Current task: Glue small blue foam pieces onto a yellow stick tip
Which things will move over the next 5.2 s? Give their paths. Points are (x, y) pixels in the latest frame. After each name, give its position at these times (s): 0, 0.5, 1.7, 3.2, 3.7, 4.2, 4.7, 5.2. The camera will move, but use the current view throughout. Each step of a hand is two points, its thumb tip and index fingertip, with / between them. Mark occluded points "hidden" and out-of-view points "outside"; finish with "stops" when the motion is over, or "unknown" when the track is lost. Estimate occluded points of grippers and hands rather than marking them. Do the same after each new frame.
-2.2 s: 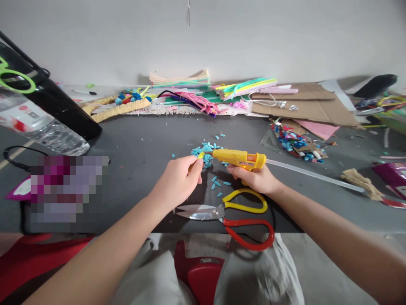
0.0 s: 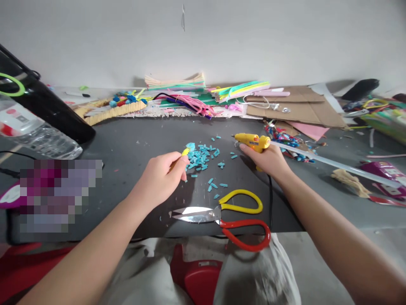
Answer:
yellow stick with blue foam tip: (185, 152) (187, 155) (193, 154) (199, 154) (204, 160) (205, 161) stops
left hand: (188, 159)/(188, 172) (189, 163)/(181, 181) (197, 158)/(195, 172) (206, 159)/(204, 173) (208, 165)/(199, 182) (207, 167)/(199, 182) (206, 168)/(197, 182) (209, 169)/(206, 182)
right hand: (241, 147)/(244, 150) (250, 161)/(265, 162) (221, 156)/(213, 153) (213, 160)/(215, 164) (214, 157)/(217, 160) (215, 155)/(217, 158) (214, 157)/(218, 160) (217, 155)/(219, 152)

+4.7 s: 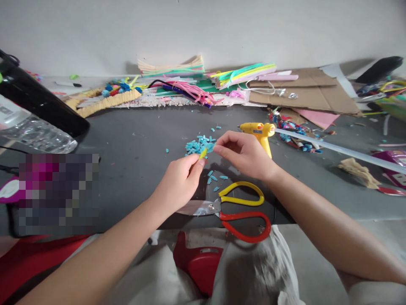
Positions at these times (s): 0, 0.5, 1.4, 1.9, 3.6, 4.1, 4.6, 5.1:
yellow hot glue gun: (260, 132) (260, 132) (260, 132) (260, 132) (260, 134) (250, 126) (234, 142) (229, 145)
yellow stick with blue foam tip: (203, 154) (203, 156) (206, 160) (201, 161) (190, 146) (188, 145) (186, 148) (187, 149)
left hand: (204, 161)/(195, 176) (208, 161)/(205, 175) (208, 166)/(198, 181) (207, 168)/(215, 174) (193, 153)/(188, 159) (190, 153)/(189, 163) (190, 154)/(179, 169) (190, 155)/(176, 169)
right hand: (212, 148)/(217, 152) (216, 146)/(217, 143) (214, 158)/(211, 153) (223, 138)/(217, 144) (266, 159)/(288, 160) (243, 141)/(239, 139) (220, 152)/(227, 162) (217, 156)/(224, 165)

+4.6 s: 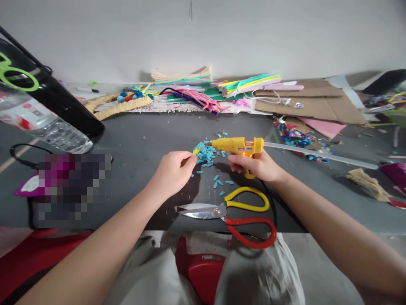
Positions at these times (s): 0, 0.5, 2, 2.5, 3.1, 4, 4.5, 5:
yellow hot glue gun: (241, 148) (236, 150) (233, 153) (233, 153) (242, 144) (263, 133) stops
right hand: (228, 157)/(234, 167) (224, 161)/(231, 169) (223, 164)/(220, 164) (223, 163)/(221, 164) (231, 153)/(235, 162) (261, 147)/(291, 151) (228, 151)/(222, 151) (228, 148)/(225, 151)

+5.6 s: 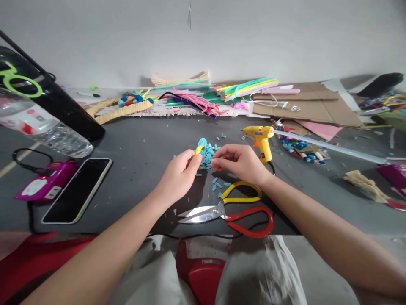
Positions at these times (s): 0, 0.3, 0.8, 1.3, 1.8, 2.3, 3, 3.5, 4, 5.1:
yellow stick with blue foam tip: (199, 150) (203, 151) (203, 150) (204, 151) (204, 152) (208, 154) (209, 156) stops
small blue foam piece: (211, 158) (210, 158) (210, 159) (212, 158) (217, 152) stops
left hand: (203, 156)/(193, 170) (207, 157)/(197, 169) (211, 156)/(204, 168) (212, 158)/(204, 170) (203, 155)/(203, 166) (208, 160)/(205, 171) (208, 163)/(203, 175) (208, 164)/(200, 176) (208, 165)/(202, 177) (210, 164)/(207, 176)
right hand: (212, 162)/(213, 162) (211, 162)/(215, 163) (212, 162)/(214, 163) (215, 161)/(217, 163) (220, 154)/(221, 156) (219, 153)/(219, 155) (219, 152)/(220, 155) (220, 152)/(221, 156) (218, 152)/(222, 157) (218, 157)/(221, 155)

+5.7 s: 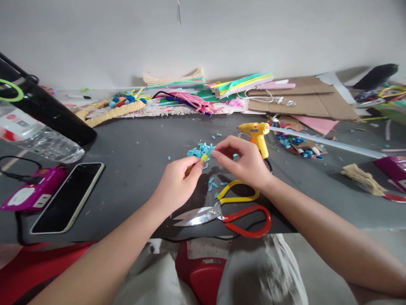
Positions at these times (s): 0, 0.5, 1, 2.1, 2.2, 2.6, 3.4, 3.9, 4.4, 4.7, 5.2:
yellow hot glue gun: (256, 132) (256, 132) (253, 132) (231, 150) (231, 150) (229, 149) (231, 148) (244, 132) stops
yellow stick with blue foam tip: (204, 158) (196, 155) (196, 154) (189, 152) (189, 152) (189, 151) (189, 152) (189, 152) (187, 152) stops
left hand: (204, 163)/(203, 175) (197, 160)/(198, 166) (192, 157)/(194, 167) (190, 157)/(180, 172) (190, 157)/(180, 172) (190, 157)/(179, 173) (191, 158)/(182, 174) (189, 157)/(189, 169) (187, 157)/(188, 168) (187, 158)/(187, 170) (186, 159)/(183, 172)
right hand: (214, 153)/(216, 155) (271, 179)/(286, 181) (242, 142)/(254, 148) (224, 163)/(216, 156) (224, 163)/(215, 154) (224, 163)/(215, 154) (224, 161)/(216, 152) (238, 142)/(245, 150) (243, 146)/(260, 148) (249, 174)/(251, 178) (213, 149)/(210, 149)

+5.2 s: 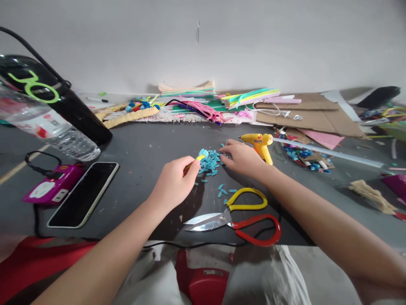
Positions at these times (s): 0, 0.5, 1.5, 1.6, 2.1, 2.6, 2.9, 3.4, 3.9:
yellow stick with blue foam tip: (200, 158) (203, 158) (209, 155) (210, 155) (206, 156) (210, 159) stops
left hand: (200, 164)/(196, 176) (202, 164)/(192, 178) (218, 161)/(210, 174) (218, 161)/(211, 174) (208, 160)/(208, 170) (211, 164)/(208, 176) (212, 165)/(207, 178) stops
right hand: (223, 156)/(220, 155) (225, 152)/(225, 157) (218, 158)/(220, 169) (218, 158)/(220, 169) (225, 154)/(229, 158) (222, 154)/(223, 158) (222, 154)/(224, 157) (223, 154)/(226, 158) (223, 154)/(228, 158)

